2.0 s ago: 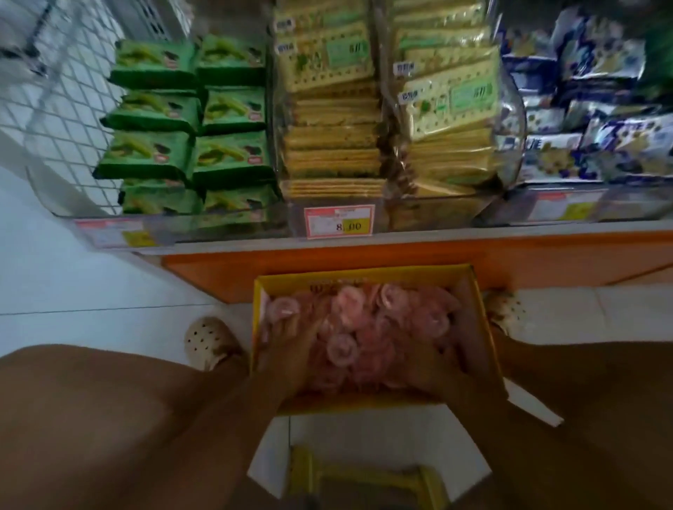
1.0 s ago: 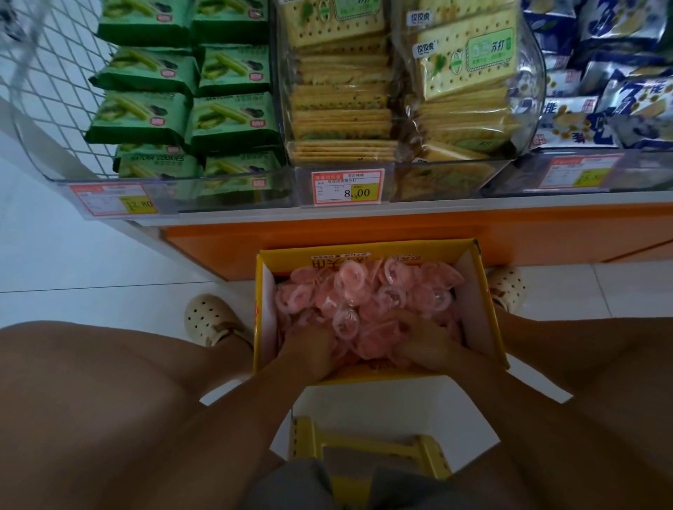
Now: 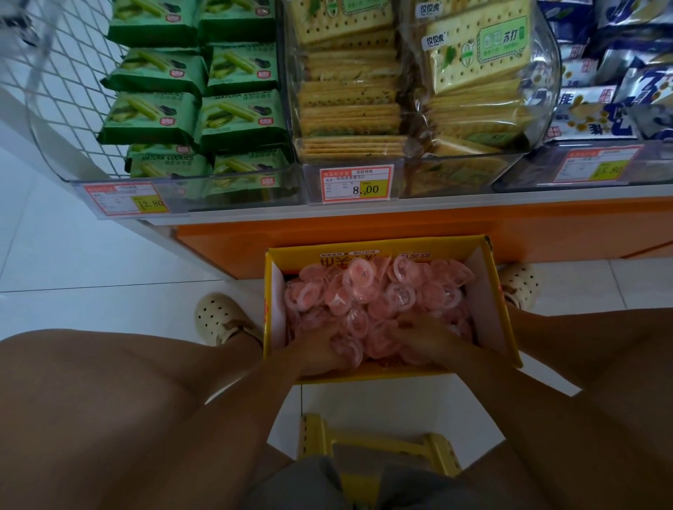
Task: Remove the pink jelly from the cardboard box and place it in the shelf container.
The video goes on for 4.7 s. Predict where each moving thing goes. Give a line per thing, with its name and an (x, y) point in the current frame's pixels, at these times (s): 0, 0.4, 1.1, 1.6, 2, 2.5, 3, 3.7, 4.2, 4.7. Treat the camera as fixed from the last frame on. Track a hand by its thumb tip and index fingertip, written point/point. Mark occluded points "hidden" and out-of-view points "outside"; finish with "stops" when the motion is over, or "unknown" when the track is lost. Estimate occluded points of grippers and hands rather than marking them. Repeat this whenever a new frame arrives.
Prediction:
pink jelly cups: (345, 349) (350, 353) (315, 267) (282, 219) (186, 101) hidden hidden hidden hidden hidden
pink jelly cups: (385, 339) (390, 344) (356, 288) hidden hidden hidden hidden hidden hidden hidden
left hand: (360, 360)/(357, 329) (356, 350)/(350, 339) (312, 262)/(318, 251) (282, 206)/(294, 184) (171, 86)/(196, 39) unknown
right hand: (387, 330)/(399, 342) (390, 341)/(387, 325) (366, 264)/(366, 252) (313, 199)/(330, 177) outside unknown

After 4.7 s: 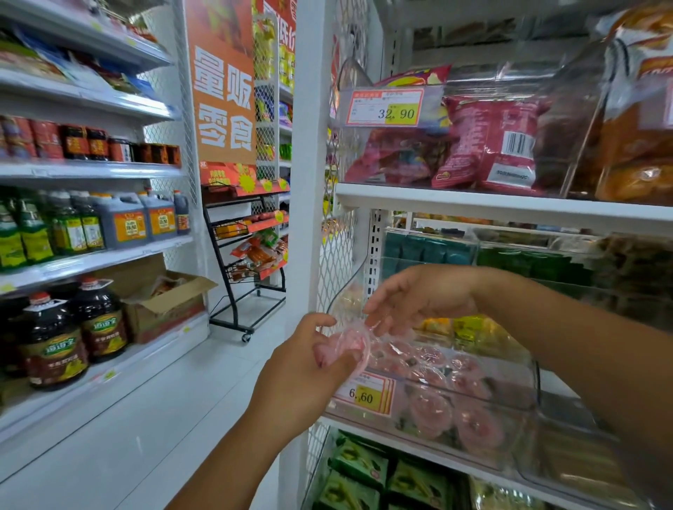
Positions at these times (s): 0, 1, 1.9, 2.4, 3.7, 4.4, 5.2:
pink jelly cups: (346, 350) (386, 331) (445, 316) (459, 348) hidden hidden hidden
left hand: (359, 350)/(340, 320) (407, 347)/(393, 301) (412, 347)/(392, 297) (407, 343)/(398, 301) outside outside outside
right hand: (388, 324)/(366, 316) (436, 337)/(435, 332) (445, 306)/(453, 305) (464, 332)/(461, 326) unknown

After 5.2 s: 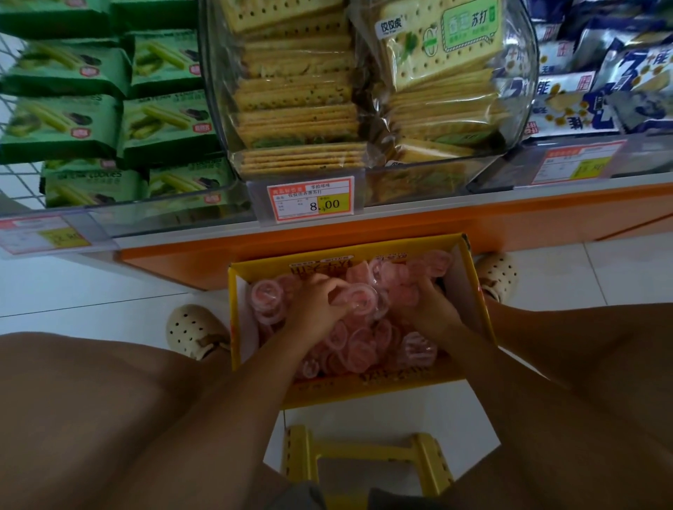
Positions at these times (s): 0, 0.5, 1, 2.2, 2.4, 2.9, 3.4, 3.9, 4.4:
pink jelly cups: (355, 300) (341, 301) (338, 306) (219, 388) (98, 346) hidden hidden hidden hidden
pink jelly cups: (403, 291) (403, 289) (382, 302) (310, 312) (246, 264) hidden hidden outside outside
left hand: (355, 303)/(348, 287) (347, 293)/(348, 282) (330, 289)/(336, 278) (322, 345)/(304, 275) (219, 267)/(228, 220) unknown
right hand: (408, 295)/(400, 265) (395, 289)/(401, 275) (377, 299)/(373, 294) (268, 256)/(318, 303) (183, 222)/(265, 262) unknown

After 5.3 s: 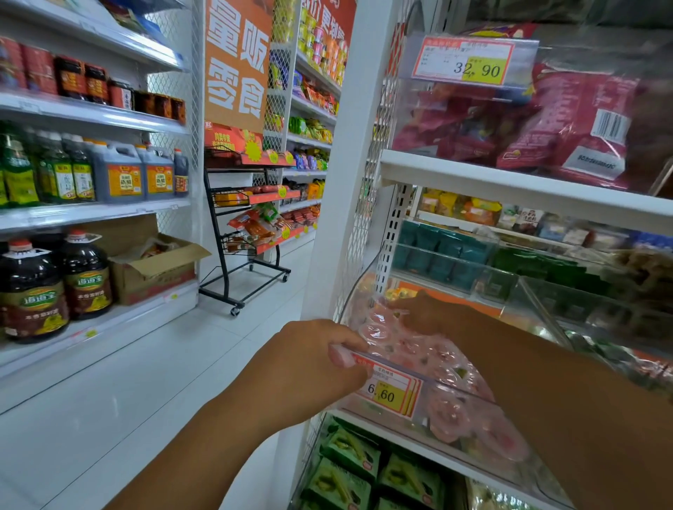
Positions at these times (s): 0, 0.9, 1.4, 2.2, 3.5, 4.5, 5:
pink jelly cups: (343, 355) (421, 298) (419, 315) (416, 314) (424, 321) (448, 334) hidden
left hand: (374, 364)/(376, 346) (445, 316)/(421, 249) (441, 325)/(442, 306) (438, 323)/(425, 301) (409, 289)/(405, 271) (420, 309)/(428, 287) outside
right hand: (407, 318)/(383, 303) (434, 296)/(407, 288) (456, 301)/(442, 297) (441, 332)/(435, 308) (426, 310)/(433, 314) (462, 317)/(457, 296) outside

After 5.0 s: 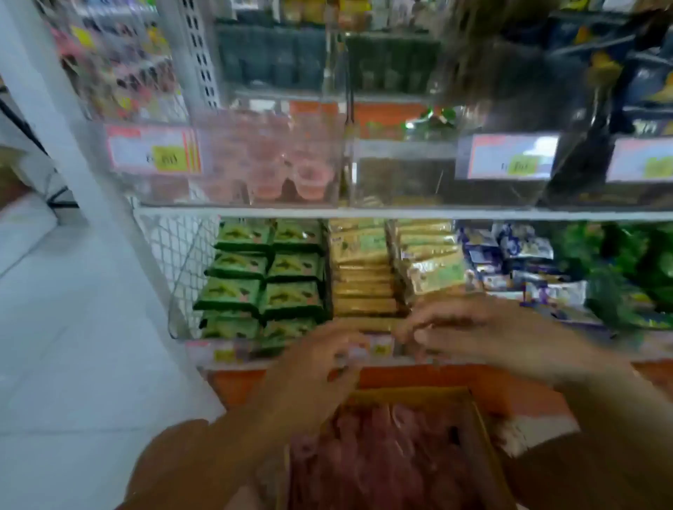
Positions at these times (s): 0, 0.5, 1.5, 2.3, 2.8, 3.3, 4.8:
pink jelly cups: hidden hidden (366, 480) (392, 493) (370, 447) (282, 250) (64, 89)
pink jelly cups: hidden hidden (400, 480) (421, 468) (406, 442) (377, 270) (234, 144)
left hand: (361, 360)/(378, 347) (348, 502)/(333, 464) (374, 486)/(371, 477) outside/(408, 500) (388, 435)/(392, 420) (306, 246)/(302, 214) (72, 87)/(68, 54)
right hand: (413, 337)/(394, 333) (414, 508)/(415, 471) (399, 495)/(401, 481) (417, 464)/(421, 458) (400, 439)/(392, 429) (376, 264)/(372, 249) (222, 149)/(215, 155)

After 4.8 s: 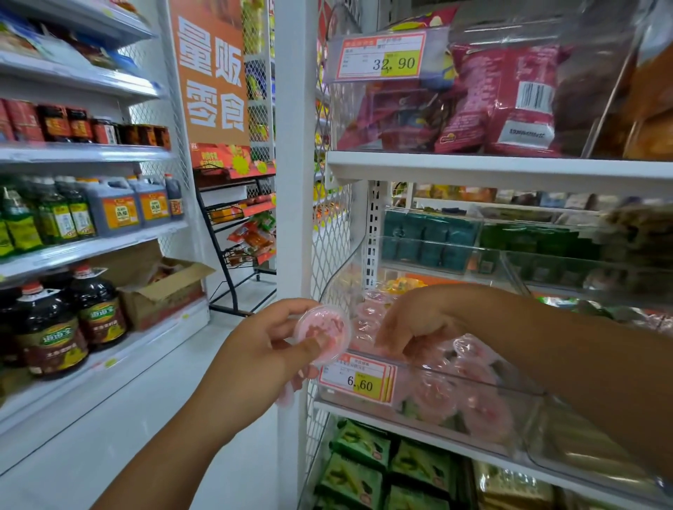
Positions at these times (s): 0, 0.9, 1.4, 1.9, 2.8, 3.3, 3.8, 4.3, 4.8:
pink jelly cups: (320, 335) (343, 331) (400, 319) (363, 355) hidden hidden hidden hidden hidden
left hand: (325, 335)/(329, 311) (347, 332)/(349, 309) (396, 299)/(389, 288) (379, 282)/(387, 308) (456, 366)/(439, 362) outside outside outside outside
right hand: (395, 358)/(383, 356) (343, 344)/(350, 345) (413, 313)/(404, 307) (437, 343)/(412, 331) (486, 366)/(446, 342) outside outside outside outside

